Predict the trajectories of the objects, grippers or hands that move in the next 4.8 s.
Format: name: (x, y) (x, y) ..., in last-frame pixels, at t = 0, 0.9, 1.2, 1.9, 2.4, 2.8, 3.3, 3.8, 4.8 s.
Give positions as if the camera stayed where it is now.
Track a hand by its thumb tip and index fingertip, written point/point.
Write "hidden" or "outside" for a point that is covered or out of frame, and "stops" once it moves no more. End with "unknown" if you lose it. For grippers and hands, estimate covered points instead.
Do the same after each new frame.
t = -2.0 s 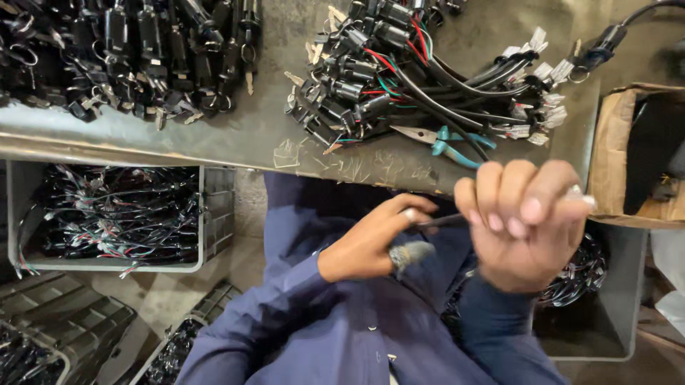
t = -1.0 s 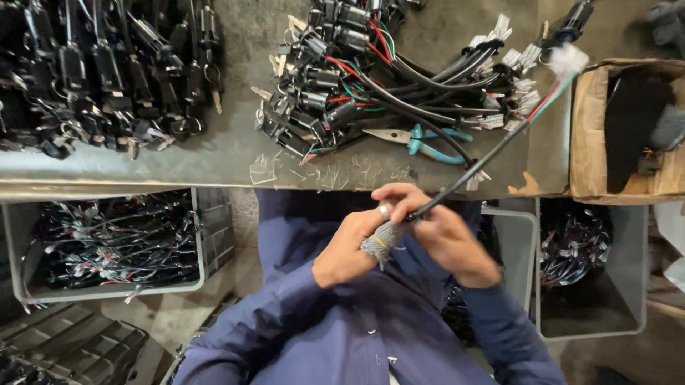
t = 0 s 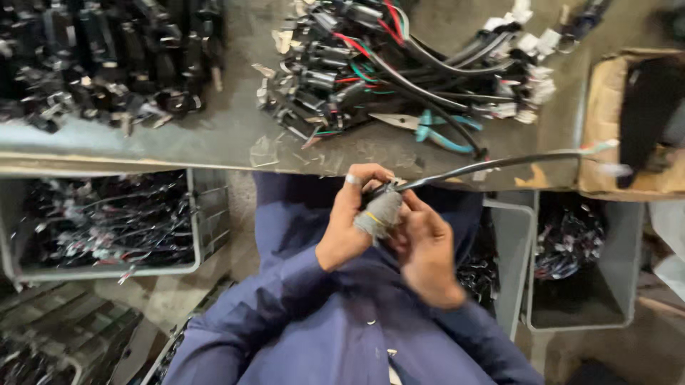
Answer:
teal-handled needle-nose pliers: (425, 126) (425, 126) (425, 126) (470, 172) (416, 214) (407, 221) (415, 207) (410, 205) (392, 219)
black ignition switch with cable: (455, 172) (469, 186) (408, 120) (402, 114) (441, 192) (435, 191) (429, 196) (406, 150) (402, 156)
left hand: (398, 198)/(390, 171) (398, 196)/(404, 180) (377, 184)/(375, 170) (357, 161)/(368, 145) (377, 204)/(384, 178) (365, 193)/(385, 183) (375, 222)/(379, 186) (378, 209)/(372, 201) (349, 216)/(349, 182)
right hand: (415, 208)/(401, 185) (415, 219)/(406, 208) (427, 144)/(447, 110) (437, 202)/(439, 171) (422, 229)/(406, 187) (405, 234)/(400, 189) (428, 225)/(412, 191) (431, 221)/(412, 192) (398, 237)/(393, 213)

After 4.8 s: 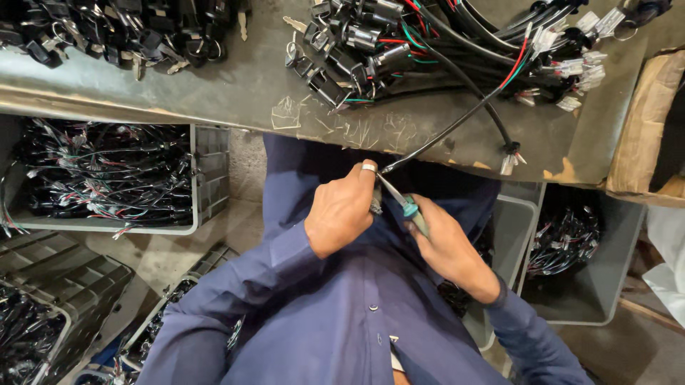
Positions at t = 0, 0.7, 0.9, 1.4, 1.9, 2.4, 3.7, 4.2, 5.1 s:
teal-handled needle-nose pliers: (409, 207) (403, 211) (401, 212) (401, 215) (418, 197) (476, 125) (489, 101) stops
black ignition switch with cable: (430, 142) (427, 138) (426, 136) (433, 135) (454, 124) (471, 37) hidden hidden hidden
black ignition switch with cable: (460, 75) (460, 75) (460, 75) (460, 75) (460, 75) hidden (498, 192) stops
left hand: (366, 199)/(371, 164) (362, 201)/(368, 161) (365, 200)/(367, 163) (369, 201)/(372, 171) (386, 204)/(382, 166) (377, 53)/(407, 35) (426, 223)/(439, 204) (421, 207)/(432, 170) (421, 209)/(428, 173)
right hand: (411, 226)/(410, 201) (398, 230)/(392, 198) (395, 230)/(392, 199) (394, 229)/(398, 207) (417, 206)/(413, 190) (490, 152)/(495, 118) (581, 194)/(532, 189) (443, 202)/(452, 193) (439, 181)/(437, 167)

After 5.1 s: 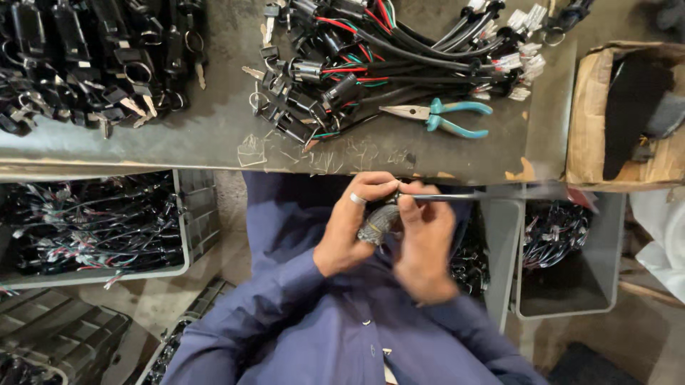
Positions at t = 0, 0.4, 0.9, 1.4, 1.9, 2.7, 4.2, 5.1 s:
teal-handled needle-nose pliers: (435, 114) (435, 114) (435, 114) (435, 114) (407, 232) (419, 219) (396, 221) (391, 219)
black ignition switch with cable: (455, 197) (434, 140) (447, 179) (429, 167) (421, 165) (442, 210) (405, 153) (399, 170)
left hand: (392, 221)/(390, 187) (382, 187)/(380, 167) (404, 212)/(403, 185) (384, 193)/(384, 178) (365, 180)/(377, 178) (384, 239)/(391, 196) (348, 212)/(349, 187) (373, 228)/(378, 189)
right hand: (402, 192)/(400, 180) (385, 218)/(388, 179) (410, 218)/(406, 201) (429, 162)/(448, 143) (397, 255)/(403, 223) (420, 218)/(413, 196) (391, 236)/(396, 216) (387, 233)/(378, 211)

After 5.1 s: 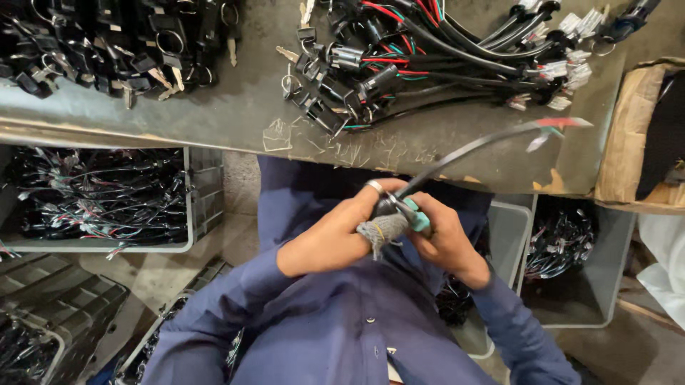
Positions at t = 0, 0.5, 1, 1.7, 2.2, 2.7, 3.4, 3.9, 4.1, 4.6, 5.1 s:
teal-handled needle-nose pliers: (414, 215) (440, 216) (466, 146) (499, 110) (499, 110) (499, 110) (499, 110) (499, 110) (499, 110) (499, 110) (501, 128)
black ignition switch with cable: (439, 166) (427, 128) (445, 46) hidden hidden hidden hidden hidden hidden hidden hidden
black ignition switch with cable: hidden hidden hidden (486, 202) (529, 184) (503, 195) (494, 203) (484, 160) (476, 137) (486, 201) (475, 129)
left hand: (404, 224)/(412, 184) (366, 191)/(366, 153) (350, 18)/outside (443, 238)/(449, 218) (424, 231)/(434, 214) (418, 215)/(430, 182) (420, 217)/(434, 182) (409, 183)/(411, 167) (410, 186)/(412, 164) (440, 221)/(443, 191) (424, 175)/(428, 164)
right hand: (409, 229)/(403, 206) (429, 222)/(438, 209) (481, 170)/(488, 138) (623, 155)/(574, 179) (585, 193)/(536, 201) (450, 205)/(452, 194) (434, 202)/(444, 187) (442, 205)/(438, 181) (414, 220)/(415, 183) (424, 222)/(425, 208) (497, 147)/(528, 136)

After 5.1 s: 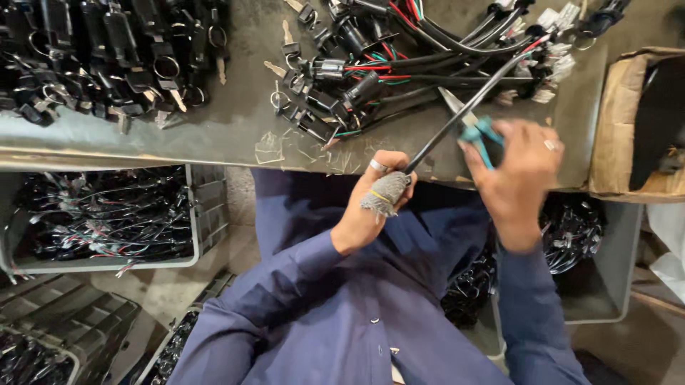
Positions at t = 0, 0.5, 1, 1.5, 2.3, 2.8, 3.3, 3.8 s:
teal-handled needle-nose pliers: (473, 127) (428, 217) (420, 211) (411, 211) (389, 218) (396, 224) (400, 223) (429, 150)
black ignition switch with cable: (445, 129) (451, 193) (410, 134) (409, 145) (406, 147) (413, 181) (416, 166) hidden
left hand: (402, 177)/(406, 167) (399, 211)/(406, 181) (383, 210)/(386, 182) (377, 210)/(373, 200) (345, 216)/(344, 185) (372, 247)/(388, 208) (355, 229)/(351, 188) (325, 113)/(345, 74)
right hand: (470, 146)/(497, 133) (419, 228)/(418, 197) (428, 229)/(416, 190) (419, 225)/(404, 198) (387, 238)/(388, 213) (374, 223)/(368, 206) (390, 230)/(395, 217) (438, 171)/(443, 136)

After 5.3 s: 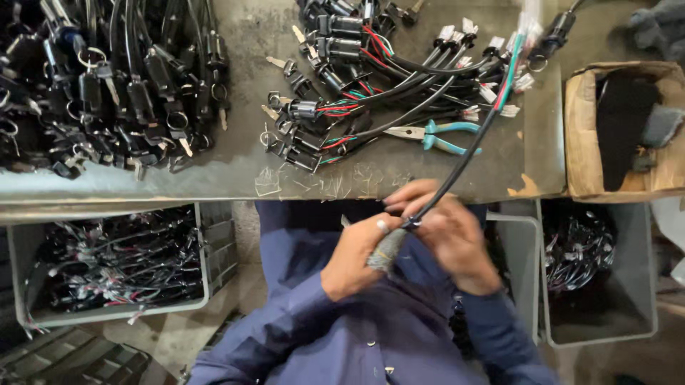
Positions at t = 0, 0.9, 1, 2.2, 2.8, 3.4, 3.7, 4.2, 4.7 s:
teal-handled needle-nose pliers: (430, 135) (430, 135) (430, 135) (430, 135) (430, 135) (430, 135) (433, 134) (404, 237) (411, 239)
black ignition switch with cable: (449, 182) (460, 222) (461, 232) (468, 207) (445, 181) (459, 191) (418, 161) (416, 183) (433, 220)
left hand: (397, 243)/(403, 226) (380, 266)/(400, 223) (389, 257)/(401, 224) (401, 227)/(395, 203) (393, 228)/(392, 193) (410, 223)/(406, 188) (383, 210)/(374, 198) (366, 213)/(375, 201) (389, 262)/(391, 222)
right hand: (441, 216)/(413, 211) (408, 237)/(414, 234) (406, 240)/(411, 235) (400, 236)/(426, 201) (391, 241)/(390, 212) (412, 230)/(402, 222) (440, 159)/(454, 130) (405, 252)/(399, 220) (411, 242)/(399, 219)

